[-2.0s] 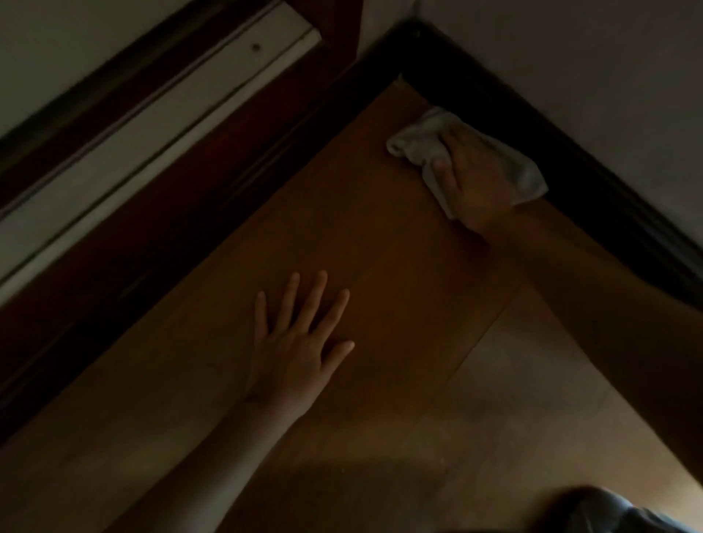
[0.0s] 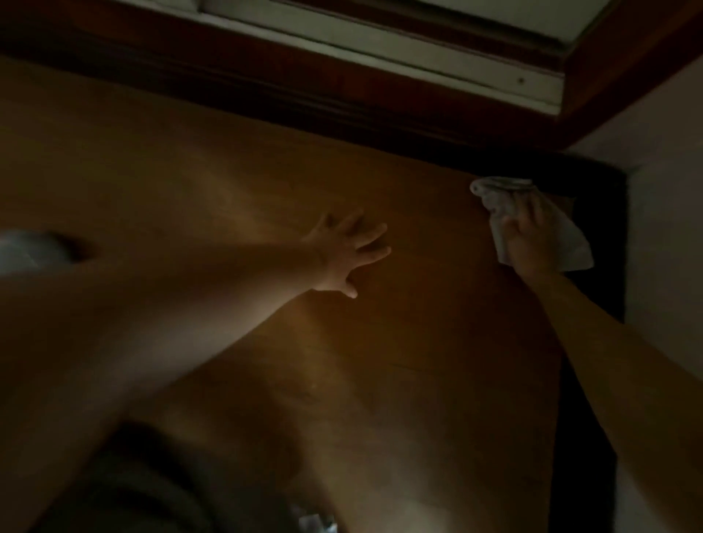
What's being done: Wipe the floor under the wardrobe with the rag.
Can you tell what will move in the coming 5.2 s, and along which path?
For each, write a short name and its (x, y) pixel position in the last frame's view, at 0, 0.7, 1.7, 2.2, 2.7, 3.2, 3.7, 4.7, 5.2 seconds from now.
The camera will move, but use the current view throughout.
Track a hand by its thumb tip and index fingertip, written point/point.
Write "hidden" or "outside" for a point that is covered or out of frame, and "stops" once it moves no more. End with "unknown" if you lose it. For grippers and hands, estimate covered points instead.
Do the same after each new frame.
light gray rag: (531, 223) (518, 226) (478, 199) (509, 209) (533, 213) (536, 215) (532, 213) (510, 218) (542, 220)
left hand: (354, 294)/(388, 244) (359, 294)/(395, 246) (354, 294)/(391, 246) (354, 294)/(392, 246) (362, 296)/(394, 245) (385, 290)/(380, 255) stops
right hand: (506, 214)/(517, 198) (487, 214)/(492, 196) (443, 199)/(444, 184) (489, 215)/(484, 201) (508, 213)/(507, 205) (514, 216)/(513, 205) (518, 210)/(510, 207) (481, 207)/(513, 196) (522, 211)/(553, 205)

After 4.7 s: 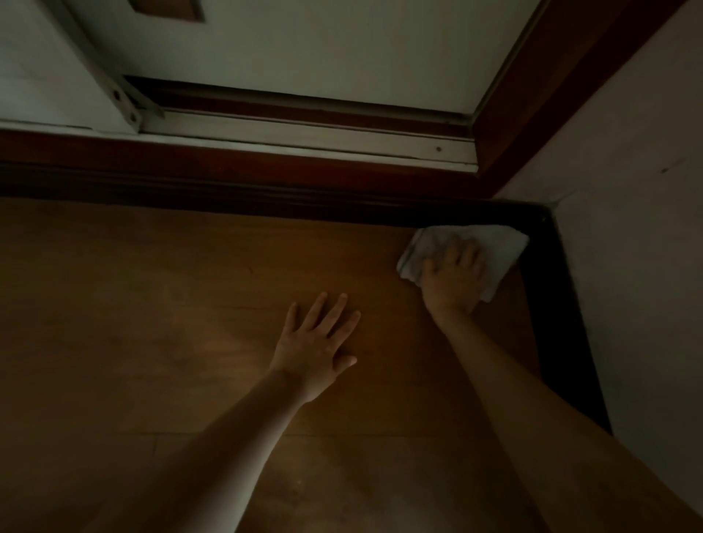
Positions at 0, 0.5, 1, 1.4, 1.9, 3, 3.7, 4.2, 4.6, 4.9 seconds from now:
light gray rag: (462, 259) (491, 257) (479, 259) (488, 260) (468, 262) (404, 259) (348, 260) (397, 256) (444, 259) (342, 253)
left hand: (359, 356)/(360, 307) (359, 354)/(361, 307) (359, 355)/(360, 306) (358, 355)/(360, 306) (357, 359)/(358, 309) (285, 359)/(279, 319) (282, 364)/(277, 316) stops
right hand: (433, 254)/(460, 240) (470, 252)/(497, 242) (458, 258)/(478, 239) (472, 259)/(502, 247) (449, 261)/(477, 243) (374, 263)/(377, 243) (338, 264)/(351, 235) (380, 267)/(378, 242) (422, 262)/(422, 241) (329, 260)/(323, 240)

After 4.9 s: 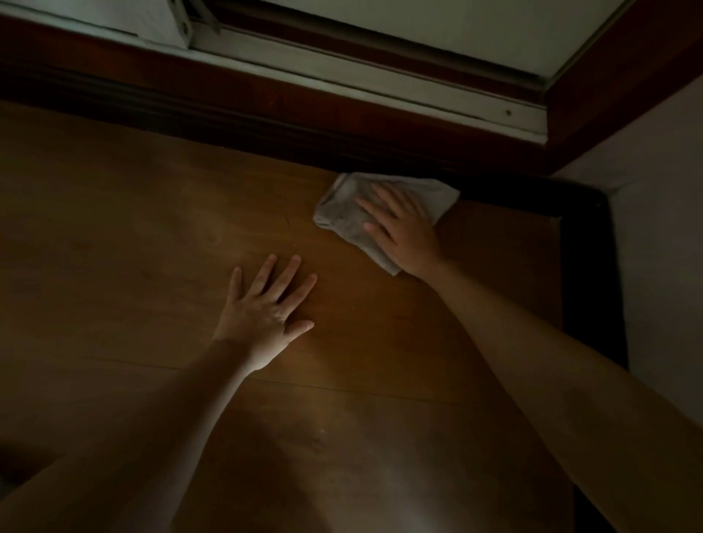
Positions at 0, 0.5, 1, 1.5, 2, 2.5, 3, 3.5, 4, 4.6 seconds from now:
light gray rag: (382, 214) (338, 203) (372, 208) (405, 218) (411, 223) (325, 205) (202, 176) (229, 177) (313, 196) (451, 223)
left hand: (317, 320)/(315, 271) (315, 320)/(313, 270) (315, 320)/(315, 268) (313, 318)/(313, 270) (313, 322)/(313, 274) (226, 296)/(214, 258) (203, 304)/(190, 264) (205, 303)/(191, 266) (200, 306)/(186, 261) (201, 308)/(185, 261)
right hand: (369, 220)/(364, 199) (323, 207)/(315, 188) (352, 213)/(347, 194) (385, 228)/(386, 205) (392, 236)/(392, 207) (313, 224)/(303, 197) (200, 193)/(186, 165) (217, 196)/(209, 164) (295, 216)/(294, 189) (429, 236)/(431, 216)

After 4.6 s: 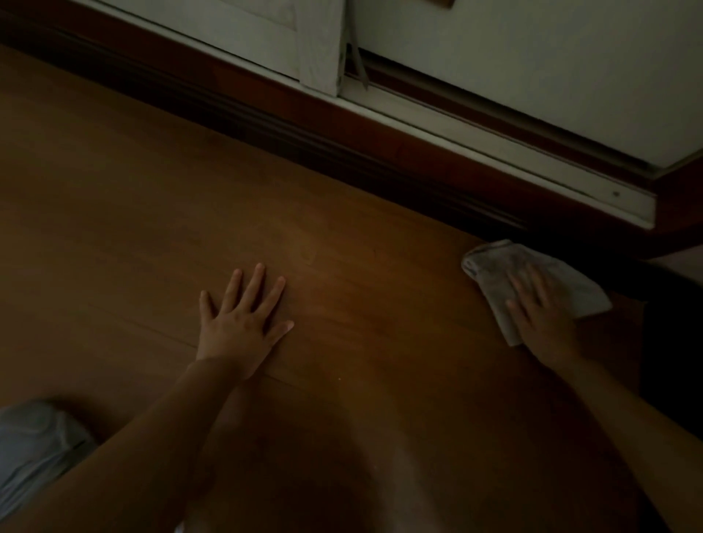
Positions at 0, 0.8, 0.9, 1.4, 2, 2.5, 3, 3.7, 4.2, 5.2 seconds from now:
light gray rag: (532, 286) (344, 226) (325, 210) (284, 192) (290, 187) (300, 191) (274, 183) (285, 193) (231, 165) (184, 149)
left hand: (291, 320)/(281, 273) (246, 278)/(236, 235) (211, 271)/(198, 226) (146, 243)/(143, 202) (149, 239)/(140, 199) (148, 239)/(148, 207) (141, 232)/(140, 198) (152, 242)/(155, 225) (141, 232)/(136, 198) (141, 234)/(142, 203)
right hand: (508, 294)/(509, 274) (329, 246)/(327, 216) (306, 226)/(307, 197) (269, 210)/(267, 179) (274, 199)/(279, 175) (288, 209)/(286, 184) (268, 201)/(263, 174) (284, 210)/(280, 188) (230, 190)/(230, 163) (190, 175)/(187, 145)

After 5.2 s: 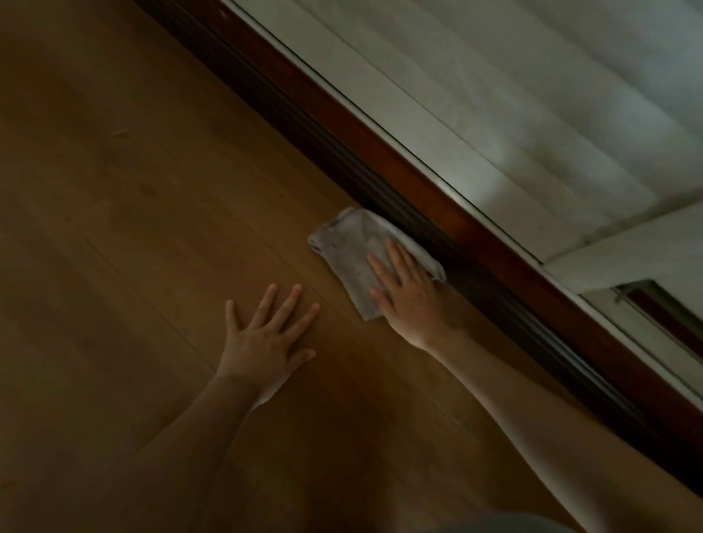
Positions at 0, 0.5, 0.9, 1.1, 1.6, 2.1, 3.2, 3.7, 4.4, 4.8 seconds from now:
light gray rag: (372, 257) (398, 279) (495, 361) (385, 269) (374, 256) (349, 236) (318, 211) (352, 236) (399, 277) (313, 203)
left hand: (318, 347)/(318, 301) (316, 346)/(315, 306) (314, 350)/(316, 302) (318, 349)/(317, 302) (315, 348)/(317, 300) (279, 312)/(269, 265) (195, 230)/(189, 191) (189, 233)/(191, 196) (194, 239)/(193, 205) (193, 236)/(193, 207)
right hand: (371, 288)/(372, 251) (398, 309)/(398, 273) (490, 392)/(491, 353) (385, 297)/(387, 263) (371, 283)/(377, 248) (347, 264)/(349, 229) (324, 241)/(319, 202) (348, 267)/(353, 234) (389, 307)/(394, 272) (314, 234)/(318, 199)

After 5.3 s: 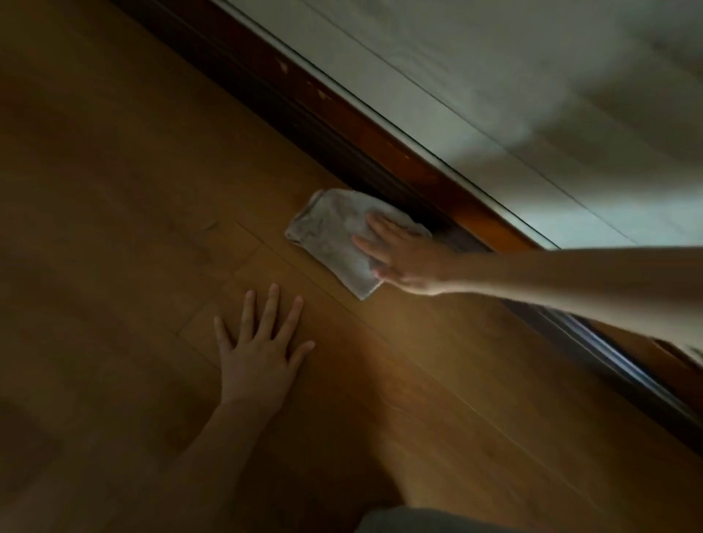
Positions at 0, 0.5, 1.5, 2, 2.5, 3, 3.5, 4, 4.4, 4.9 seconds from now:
light gray rag: (354, 235) (403, 269) (348, 223) (285, 176) (259, 160) (251, 155) (267, 169) (186, 104) (278, 172) (250, 155)
left hand: (309, 340)/(297, 300) (309, 337)/(296, 298) (311, 339)/(299, 302) (309, 337)/(296, 293) (245, 283)/(213, 252) (239, 285)/(202, 256) (195, 212)/(177, 179) (150, 173)/(145, 140) (150, 174)/(146, 142) (154, 180)/(146, 143)
right hand: (371, 264)/(355, 228) (421, 311)/(407, 270) (352, 265)/(353, 229) (294, 213)/(293, 179) (272, 199)/(267, 164) (265, 191)/(260, 164) (281, 206)/(274, 169) (196, 135)/(196, 112) (278, 201)/(286, 181) (255, 185)/(264, 168)

